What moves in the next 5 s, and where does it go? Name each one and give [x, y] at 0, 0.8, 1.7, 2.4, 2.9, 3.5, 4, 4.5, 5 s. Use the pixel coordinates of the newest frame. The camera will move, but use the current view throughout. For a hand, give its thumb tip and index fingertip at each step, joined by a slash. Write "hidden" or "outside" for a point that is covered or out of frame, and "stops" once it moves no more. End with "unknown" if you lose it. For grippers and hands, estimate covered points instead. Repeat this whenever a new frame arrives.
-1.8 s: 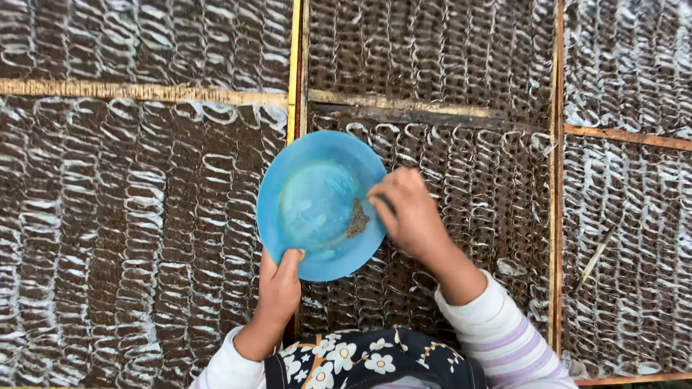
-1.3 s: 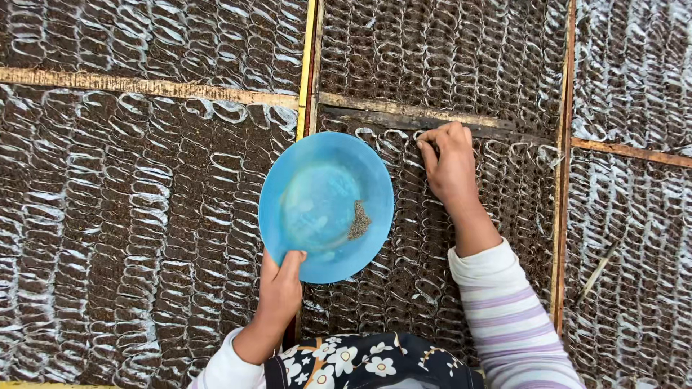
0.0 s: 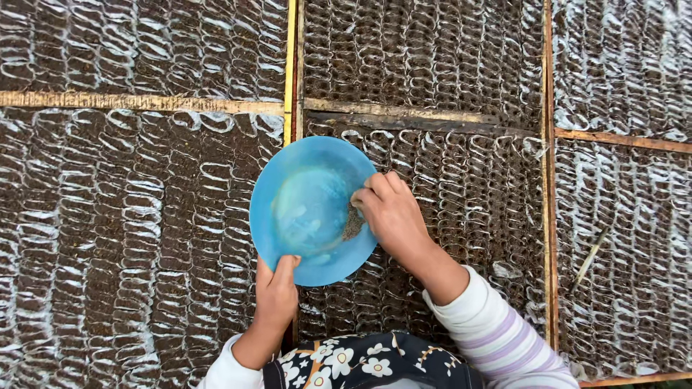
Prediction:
blue plastic bowl: [315, 211] [314, 209] [308, 210] [313, 209] [308, 207] [305, 204] stops
left hand: [288, 266]/[297, 268] [289, 265]/[296, 266] [285, 260]/[287, 247] [294, 261]/[295, 271] [291, 263]/[292, 269] [285, 261]/[280, 257] [283, 256]/[283, 245] stops
right hand: [353, 201]/[358, 195] [408, 135]/[411, 131] [343, 205]/[347, 205] [350, 203]/[350, 196] [396, 140]/[399, 139] [395, 140]/[394, 140] [345, 200]/[340, 195] [344, 199]/[348, 197] [396, 153]/[395, 153]

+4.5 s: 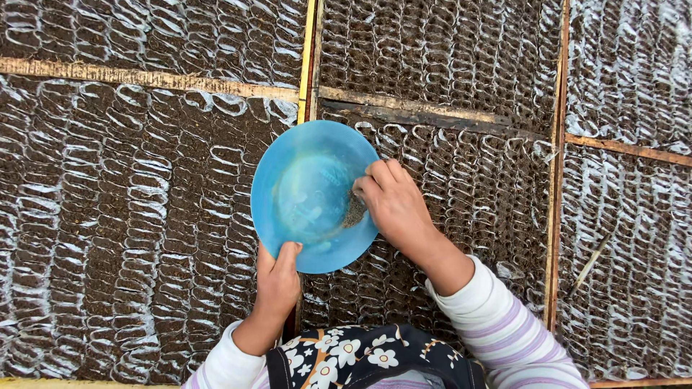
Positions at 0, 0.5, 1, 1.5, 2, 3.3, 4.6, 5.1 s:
blue plastic bowl: [316, 197] [312, 193] [312, 193] [313, 193] [312, 195] [302, 191] [270, 192] [283, 188]
left hand: [293, 249]/[294, 239] [292, 247]/[289, 235] [291, 248]/[286, 237] [289, 248]/[287, 236] [292, 248]/[291, 236] [282, 249]/[290, 248] [261, 258]/[270, 241] [279, 242]/[278, 242]
right hand: [357, 191]/[361, 189] [411, 147]/[410, 148] [402, 140]/[400, 139] [371, 174]/[369, 173] [348, 188]/[352, 188] [425, 133]/[424, 130] [411, 142]/[405, 136] [405, 139]/[400, 136]

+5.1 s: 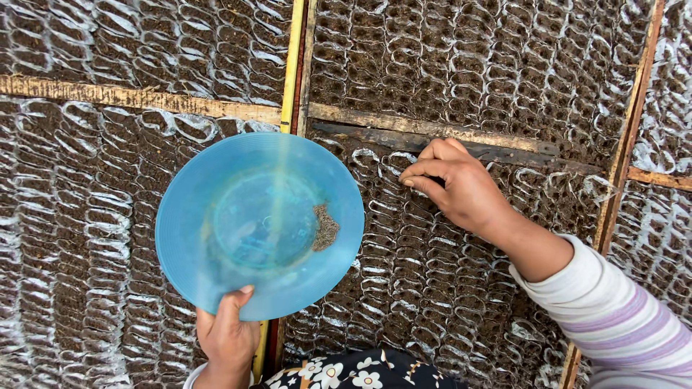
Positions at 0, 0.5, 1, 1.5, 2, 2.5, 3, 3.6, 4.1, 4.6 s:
blue plastic bowl: [259, 226] [290, 225] [301, 237] [305, 246] [275, 230] [273, 229] [280, 231] [283, 234] [288, 234] [295, 246]
left hand: [251, 292]/[249, 293] [268, 292]/[271, 295] [274, 300]/[272, 298] [271, 310]/[278, 310] [239, 310]/[261, 299] [241, 304]/[258, 298] [264, 301]/[265, 310] [267, 303]/[268, 311] stops
right hand: [407, 184]/[401, 178] [387, 232]/[378, 225] [341, 237]/[344, 234] [345, 263]/[353, 253] [406, 198]/[407, 196] [407, 195]/[405, 190] [401, 208]/[397, 202] [399, 214]/[400, 204] [408, 211]/[401, 200] [337, 257]/[334, 237]

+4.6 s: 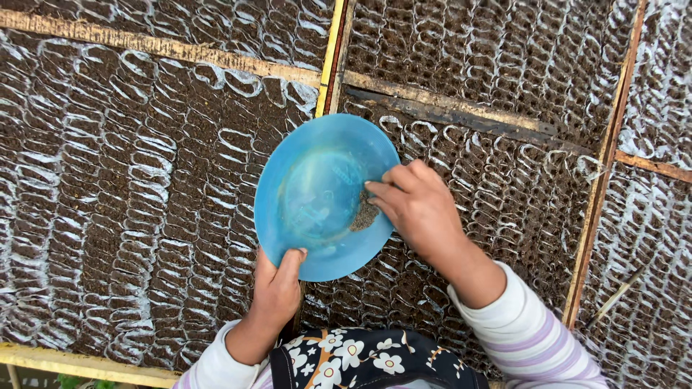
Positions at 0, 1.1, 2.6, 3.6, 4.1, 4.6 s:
blue plastic bowl: [328, 198] [306, 190] [325, 195] [327, 198] [314, 193] [298, 188]
left hand: [300, 251]/[299, 251] [286, 252]/[290, 251] [291, 250]/[293, 236] [293, 249]/[296, 238] [289, 252]/[291, 259] [259, 266]/[280, 251]
right hand: [369, 204]/[369, 184] [424, 168]/[423, 162] [375, 195]/[369, 190] [365, 196]/[366, 196] [363, 201]/[362, 201] [447, 170]/[448, 167]

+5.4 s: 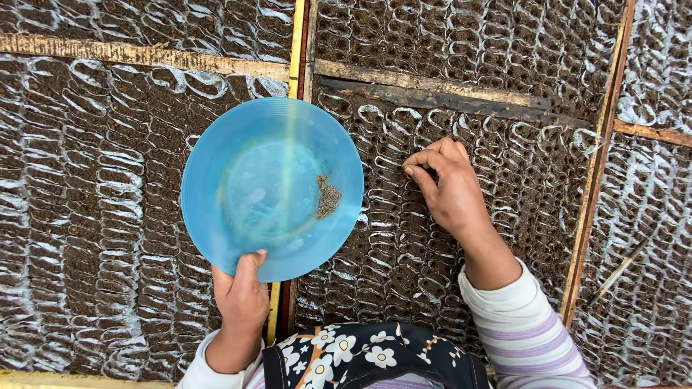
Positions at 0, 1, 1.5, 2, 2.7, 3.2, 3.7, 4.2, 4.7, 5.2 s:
blue plastic bowl: [272, 189] [278, 190] [303, 196] [306, 201] [266, 188] [270, 187] [268, 186] [272, 185] [297, 198] [300, 202]
left hand: [259, 256]/[263, 260] [264, 257]/[266, 266] [285, 262]/[285, 268] [280, 262]/[277, 257] [259, 258]/[247, 227] [256, 258]/[243, 228] [254, 258]/[239, 227] [254, 257]/[238, 227] [267, 264]/[262, 237] [270, 267]/[270, 253]
right hand: [407, 170]/[407, 165] [406, 186]/[407, 176] [365, 208]/[360, 188] [348, 200]/[350, 191] [413, 197]/[413, 195] [400, 193]/[401, 190] [402, 190]/[403, 187] [399, 199]/[396, 196] [369, 205]/[367, 202] [342, 196]/[347, 194]

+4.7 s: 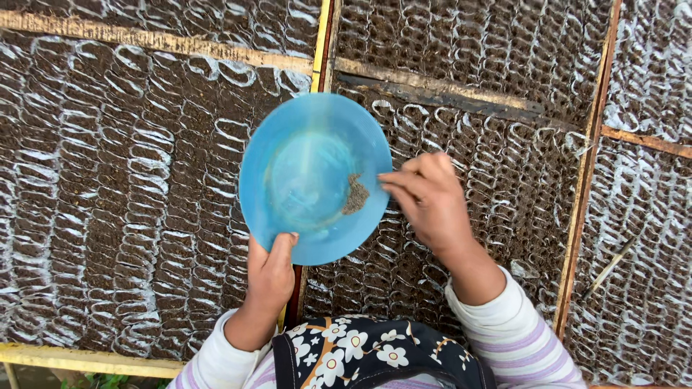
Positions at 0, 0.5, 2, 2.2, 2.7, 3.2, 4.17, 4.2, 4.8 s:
blue plastic bowl: [316, 179] [320, 180] [288, 165] [290, 164] [297, 168] [323, 182] [303, 167] [304, 167] [310, 171]
left hand: [285, 240]/[282, 214] [290, 240]/[291, 226] [273, 236]/[260, 207] [271, 236]/[255, 206] [276, 234]/[265, 203] [290, 239]/[296, 222] [279, 239]/[270, 212] [279, 239]/[270, 212] [283, 237]/[275, 202]
right hand: [386, 182]/[384, 180] [359, 176]/[364, 176] [413, 196]/[414, 195] [409, 203]/[407, 203] [406, 210]/[408, 206] [367, 182]/[366, 180] [407, 218]/[408, 215] [407, 217]/[408, 215] [413, 215]/[411, 212]

